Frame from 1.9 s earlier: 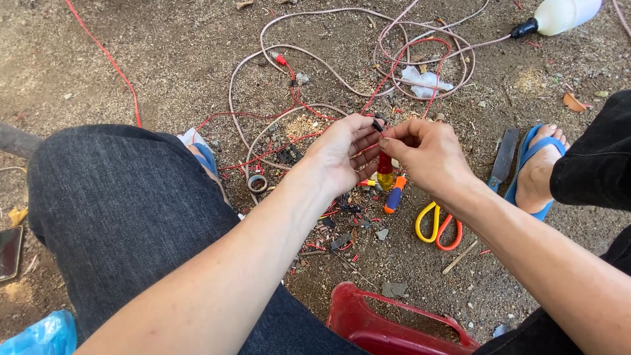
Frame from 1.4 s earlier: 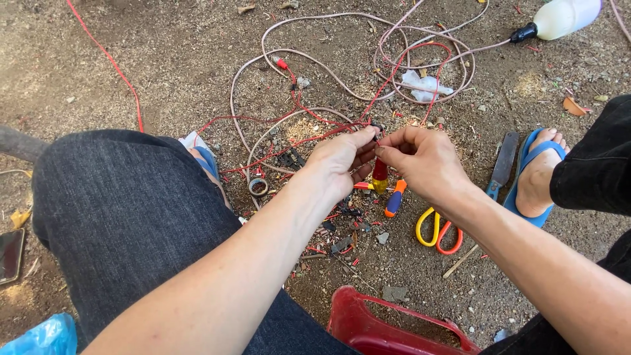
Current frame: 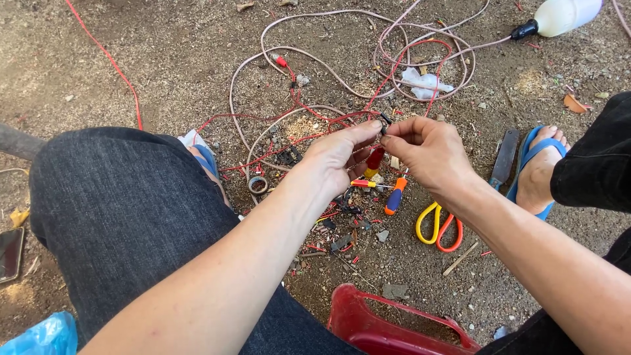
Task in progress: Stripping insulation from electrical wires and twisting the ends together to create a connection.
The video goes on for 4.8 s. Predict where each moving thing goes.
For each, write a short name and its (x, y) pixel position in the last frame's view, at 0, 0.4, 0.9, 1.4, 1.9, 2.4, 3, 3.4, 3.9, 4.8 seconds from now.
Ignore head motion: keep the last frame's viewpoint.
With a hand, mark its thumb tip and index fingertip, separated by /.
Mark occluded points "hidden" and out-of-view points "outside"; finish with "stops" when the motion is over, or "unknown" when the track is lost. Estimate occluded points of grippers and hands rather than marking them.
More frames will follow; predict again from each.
red wires with black taped splice and small bulb socket: (383, 126) (386, 124) (384, 127) (383, 132) (380, 141) stops
left hand: (383, 122)/(374, 126) (386, 121)/(380, 126) (389, 128)/(375, 133) (390, 131)/(380, 135) (386, 135)/(373, 144) (381, 138)/(368, 147) (384, 134)/(371, 141) (385, 134)/(373, 139) (385, 133)/(374, 138) (383, 139)/(374, 139)
right hand: (380, 143)/(381, 136) (379, 139)/(381, 130) (386, 137)/(384, 135) (384, 147)/(383, 144) (385, 150)/(382, 151) (383, 154)/(380, 153) (383, 153)/(381, 150) stops

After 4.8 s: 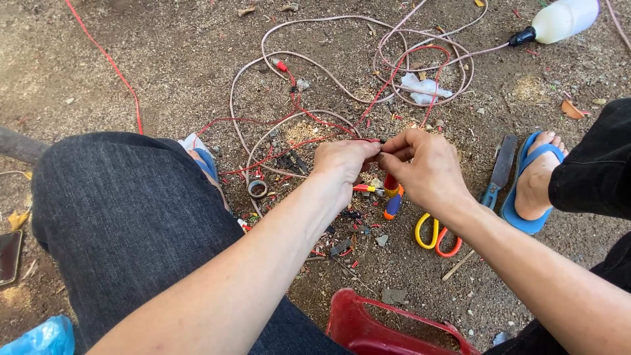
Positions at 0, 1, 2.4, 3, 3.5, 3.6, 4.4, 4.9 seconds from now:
red wires with black taped splice and small bulb socket: (381, 144) (379, 145) (373, 155) (378, 156) (377, 157) (378, 157) (377, 157) (375, 150)
left hand: (382, 144)/(374, 143) (380, 146)/(372, 151) (375, 150)/(365, 155) (380, 157)/(369, 162) (377, 154)/(365, 163) (375, 153)/(364, 163) (375, 150)/(363, 160) (372, 143)/(366, 156)
right hand: (383, 159)/(381, 152) (384, 158)/(381, 155) (378, 165)/(373, 161) (380, 168)/(380, 170) (380, 170)/(377, 171) (378, 172)/(372, 177) (379, 169)/(372, 172) (383, 166)/(377, 157)

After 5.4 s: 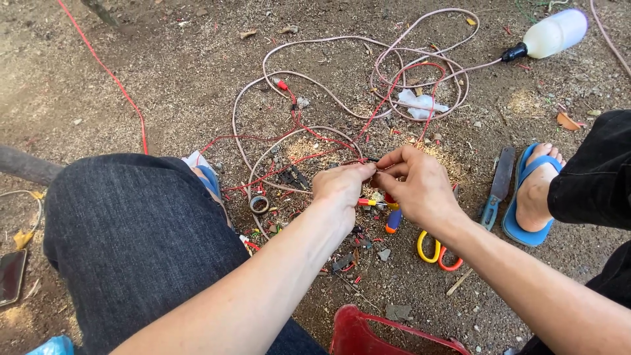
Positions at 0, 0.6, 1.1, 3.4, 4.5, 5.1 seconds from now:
red wires with black taped splice and small bulb socket: (375, 165) (372, 169) (372, 167) (359, 157) (353, 178) (370, 193)
left hand: (377, 164)/(366, 166) (373, 170)/(365, 171) (372, 167)/(365, 164) (351, 159)/(357, 165) (348, 176)/(347, 181) (366, 199)/(372, 205)
right hand: (378, 180)/(376, 169) (378, 182)/(375, 177) (376, 181)/(373, 174) outside/(531, 9) unknown

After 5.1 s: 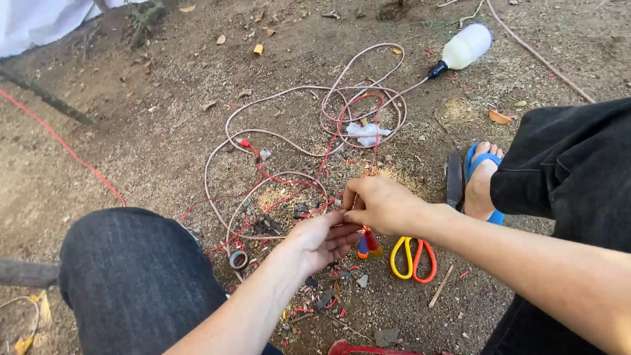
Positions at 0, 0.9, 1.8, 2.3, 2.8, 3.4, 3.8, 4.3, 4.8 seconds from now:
red wires with black taped splice and small bulb socket: (347, 207) (343, 201) (344, 207) (345, 206) (344, 204) (342, 195) (341, 195) (342, 188) (342, 190)
left hand: (344, 213)/(351, 218) (341, 204)/(336, 208) (344, 204)/(334, 216) (348, 200)/(341, 206) (346, 195)/(346, 207) (340, 192)/(337, 204) (338, 190)/(328, 196) (342, 187)/(335, 186) (341, 187)/(335, 191)
right hand: (348, 217)/(350, 210) (345, 215)/(345, 213) (342, 218)/(340, 217) (345, 214)/(345, 218) (344, 205)/(348, 214) (341, 199)/(347, 209) (343, 199)/(345, 203) (345, 193)/(346, 199) (339, 201)/(340, 204)

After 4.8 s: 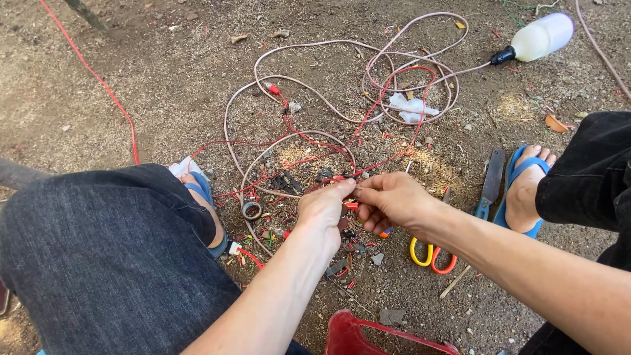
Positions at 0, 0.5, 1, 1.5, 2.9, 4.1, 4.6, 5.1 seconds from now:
red wires with black taped splice and small bulb socket: (356, 181) (355, 181) (354, 179) (356, 181) (355, 181) (353, 186) (356, 167) (352, 158)
left hand: (355, 179)/(348, 182) (356, 183)/(348, 182) (354, 180)/(344, 180) (357, 185)/(348, 184) (353, 182)/(347, 187) (354, 183)/(346, 190) (354, 163)/(349, 163) (347, 164)/(344, 157)
right hand: (353, 194)/(353, 197) (356, 192)/(354, 196) (355, 190)/(353, 194) (357, 192)/(356, 195) (359, 194)/(354, 199) (357, 200)/(353, 204) (362, 178)/(358, 182) (362, 167)/(357, 168)

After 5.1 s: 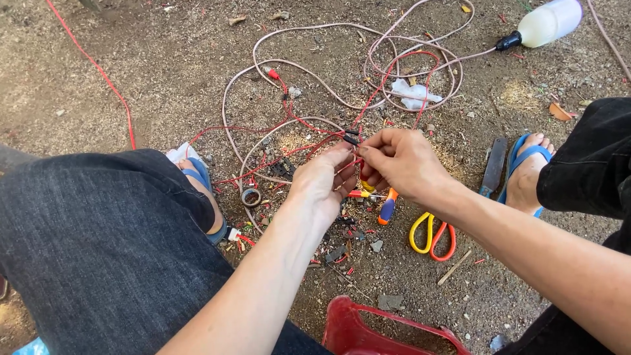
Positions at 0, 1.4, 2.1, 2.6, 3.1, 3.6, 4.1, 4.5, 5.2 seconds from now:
red wires with black taped splice and small bulb socket: (354, 143) (358, 157) (359, 162) stops
left hand: (349, 149)/(346, 143) (358, 150)/(353, 159) (360, 156)/(353, 165) (358, 161)/(351, 169) (363, 164)/(353, 172) (357, 162)/(347, 169) (357, 162)/(351, 164) (361, 169)/(355, 170) (356, 164)/(346, 175)
right hand: (365, 152)/(359, 154) (360, 167)/(359, 168) (362, 175)/(365, 178) (365, 175)/(366, 178) (366, 174)/(365, 174) (364, 176)/(361, 174) (363, 175)/(360, 175) (364, 180)/(359, 185) (362, 182)/(360, 185)

